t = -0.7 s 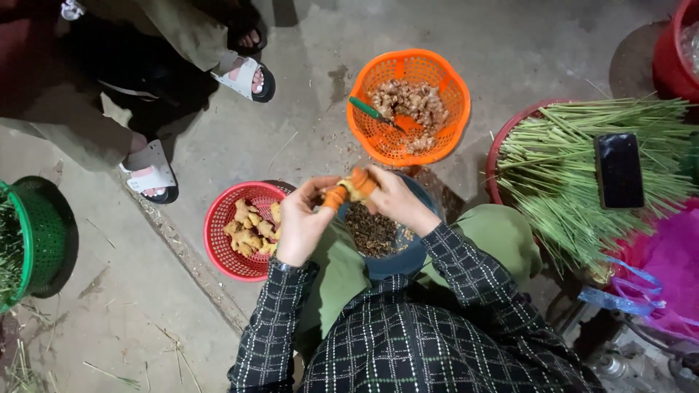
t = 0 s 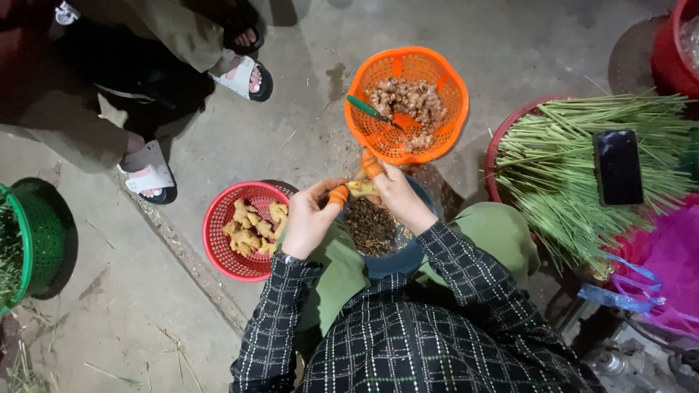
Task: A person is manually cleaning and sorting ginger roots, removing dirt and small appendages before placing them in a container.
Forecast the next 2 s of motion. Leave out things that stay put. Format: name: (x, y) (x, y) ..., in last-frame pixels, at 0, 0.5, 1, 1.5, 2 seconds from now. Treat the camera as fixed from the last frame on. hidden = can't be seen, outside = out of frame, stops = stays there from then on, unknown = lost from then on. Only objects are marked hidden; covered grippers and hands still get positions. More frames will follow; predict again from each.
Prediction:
small hand peeler: (367, 159) (378, 150) (369, 156) stops

